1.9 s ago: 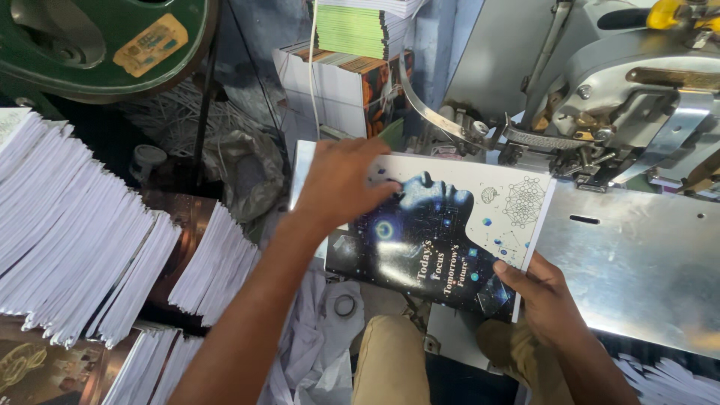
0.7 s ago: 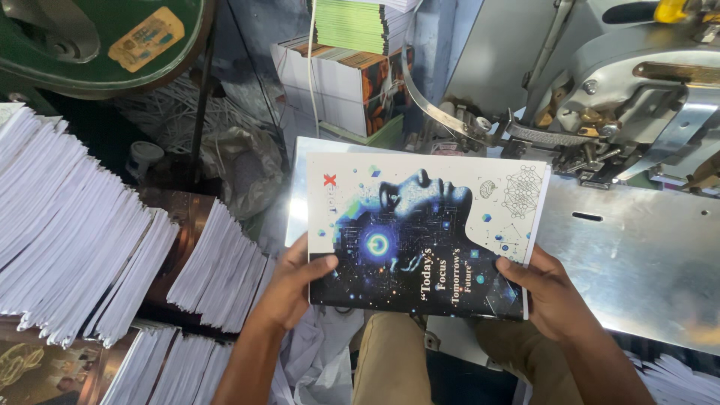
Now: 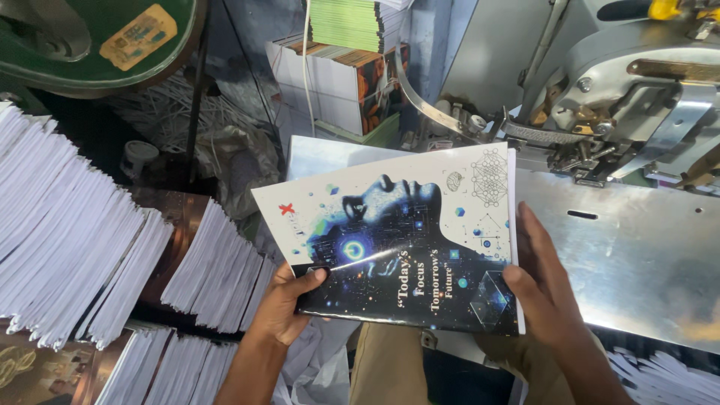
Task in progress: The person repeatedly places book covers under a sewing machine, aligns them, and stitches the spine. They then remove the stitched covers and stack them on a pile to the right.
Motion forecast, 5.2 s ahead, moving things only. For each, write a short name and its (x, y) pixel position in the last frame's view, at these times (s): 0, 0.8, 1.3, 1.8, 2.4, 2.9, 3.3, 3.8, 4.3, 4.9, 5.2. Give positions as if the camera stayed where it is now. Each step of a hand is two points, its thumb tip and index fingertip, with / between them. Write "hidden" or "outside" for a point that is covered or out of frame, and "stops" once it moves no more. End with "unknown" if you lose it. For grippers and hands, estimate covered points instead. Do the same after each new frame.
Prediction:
notebook with black-and-white cosmic face cover: (399, 242) (358, 234) (321, 224) (304, 203) (322, 194) (353, 203) (371, 210) (388, 219) (417, 222) (454, 231) (471, 235)
left hand: (323, 273)/(324, 257) (270, 280)/(273, 253) (121, 296)/(199, 265) (171, 268)/(165, 258) (224, 168)/(222, 162) (280, 143)/(279, 140) (302, 146)/(303, 144) (324, 154)/(313, 144) (349, 167)/(341, 146) (381, 174)/(374, 154) (397, 180)/(388, 159)
right hand: (509, 267)/(510, 215) (463, 318)/(450, 279) (413, 321)/(401, 295) (404, 277)/(392, 253) (411, 211)/(403, 206) (432, 176)/(427, 176) (455, 186)/(458, 195) (476, 190)/(481, 195) (505, 195)/(510, 201) (550, 201)/(550, 207) (568, 204)/(570, 210)

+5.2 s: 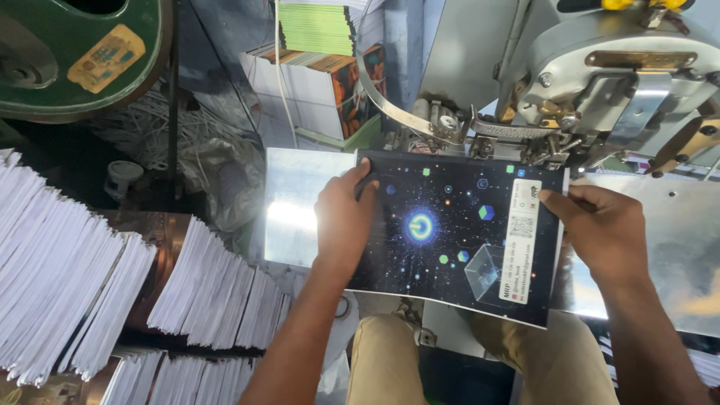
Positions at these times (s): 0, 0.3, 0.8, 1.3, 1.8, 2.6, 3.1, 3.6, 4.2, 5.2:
notebook with black-and-white cosmic face cover: (452, 234) (472, 236) (491, 240) (488, 237) (489, 235) (491, 237) (506, 237) (530, 240) (547, 241) (558, 242)
left hand: (373, 184)/(364, 163) (390, 185)/(380, 163) (406, 188)/(398, 167) (407, 190)/(398, 168) (408, 189)/(399, 168) (410, 189)/(401, 167) (423, 197)/(416, 168) (444, 199)/(436, 171) (461, 203)/(455, 173) (476, 203)/(468, 173)
right hand: (548, 195)/(552, 202) (572, 197)/(573, 198) (586, 203)/(627, 184) (585, 210)/(601, 175) (584, 211)/(602, 178) (586, 212)/(598, 173) (593, 206)/(611, 167) (569, 207)/(594, 163) (551, 215)/(601, 167) (564, 218)/(613, 165)

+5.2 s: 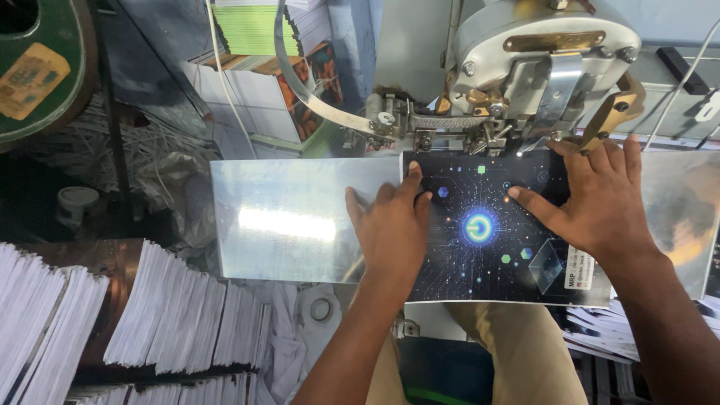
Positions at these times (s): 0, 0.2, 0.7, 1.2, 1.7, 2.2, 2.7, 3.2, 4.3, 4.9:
notebook with black-and-white cosmic face cover: (509, 227) (509, 228) (512, 229) (534, 229) (556, 228) (574, 229) (587, 229) stops
left hand: (426, 197)/(415, 167) (427, 198)/(416, 168) (428, 207)/(420, 168) (444, 207)/(436, 167) (466, 205)/(455, 165) (479, 219)/(471, 170) (491, 219)/(481, 169) stops
right hand: (514, 202)/(555, 145) (514, 201)/(555, 144) (518, 201)/(557, 142) (515, 194)/(542, 143) (500, 194)/(530, 151) (515, 197)/(543, 147) (525, 197)/(556, 149) (528, 197)/(559, 148) (527, 197)/(558, 148) (551, 201)/(558, 146)

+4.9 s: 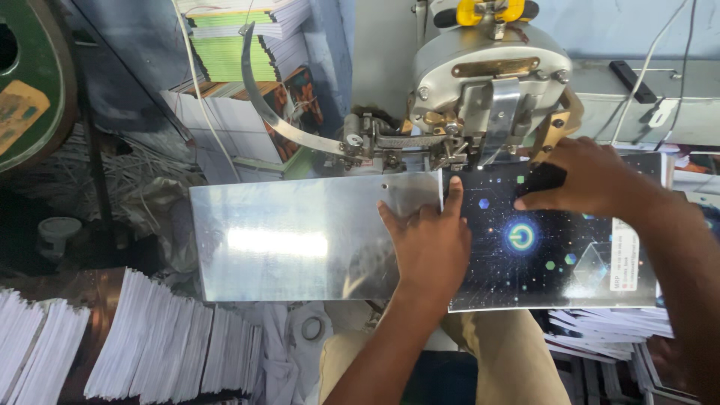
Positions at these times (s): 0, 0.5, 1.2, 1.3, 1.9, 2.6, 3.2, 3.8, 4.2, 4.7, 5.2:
notebook with black-and-white cosmic face cover: (555, 233) (550, 235) (565, 234) (569, 231) (594, 223) (610, 214) (663, 179) (707, 69) (685, 131) (692, 163) (669, 186)
left hand: (464, 226)/(454, 181) (459, 227)/(451, 182) (478, 240)/(460, 181) (486, 235)/(450, 180) (491, 231)/(439, 213) (469, 236)/(447, 216) (466, 240)/(443, 217) (472, 246)/(437, 210) (476, 247)/(447, 208) (480, 248)/(449, 210) (510, 235)/(497, 233)
right hand: (519, 207)/(523, 155) (535, 212)/(535, 168) (553, 210)/(551, 154) (558, 208)/(557, 151) (586, 191)/(585, 159) (617, 180)/(621, 151) (699, 160)/(713, 147) outside outside (685, 171)/(666, 173) (630, 200)/(614, 179)

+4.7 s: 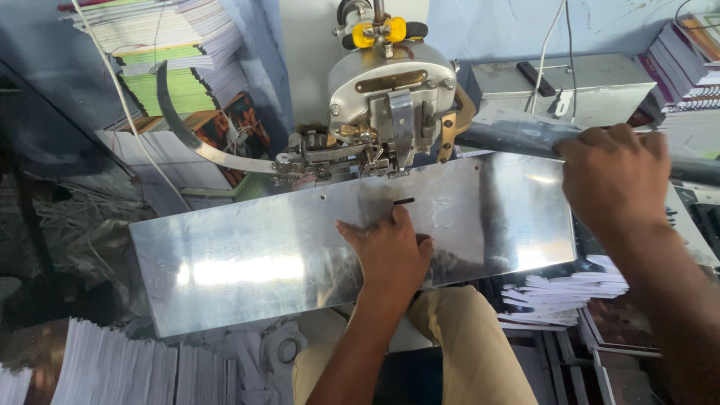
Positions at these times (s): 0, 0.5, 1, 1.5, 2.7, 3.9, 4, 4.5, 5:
notebook with black-and-white cosmic face cover: (585, 146) (573, 166) (547, 173) (530, 162) (538, 156) (611, 200) (613, 201) (612, 205) (608, 204)
left hand: (427, 244)/(394, 213) (449, 228)/(439, 228) (455, 186)/(475, 206) (465, 186)/(477, 200) (465, 184)/(487, 209) (476, 194)/(488, 213) (475, 193)/(487, 213) (481, 196)/(491, 213) (481, 201)/(490, 213)
right hand: (580, 153)/(568, 156) (542, 184)/(528, 167) (487, 203)/(487, 179) (480, 218)/(491, 201) (557, 242)/(552, 225) (629, 242)/(625, 239) (628, 242)/(624, 242) (612, 235)/(615, 239) (624, 272)/(619, 250)

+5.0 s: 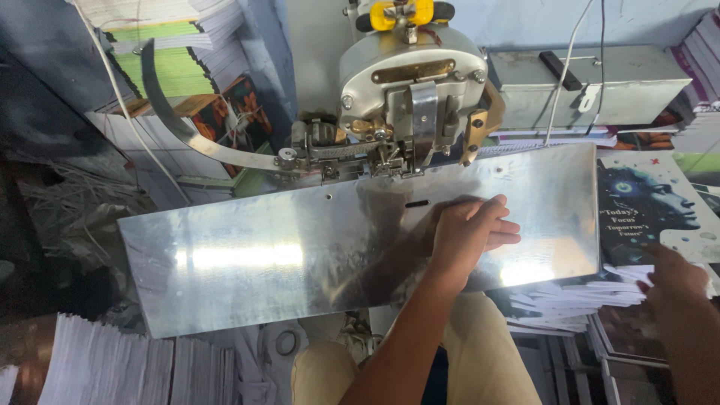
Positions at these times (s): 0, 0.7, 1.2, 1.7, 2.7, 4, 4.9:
left hand: (498, 201)/(506, 215) (486, 211)/(495, 225) (483, 212)/(503, 225) (435, 220)/(445, 219) (380, 231)/(390, 226) (44, 326)/(11, 303) outside
right hand: (640, 276)/(636, 253) (536, 147)/(543, 128) (454, 185)/(468, 165) (443, 172)/(469, 158) (402, 189)/(439, 163) (425, 190)/(453, 170) (426, 193)/(450, 185)

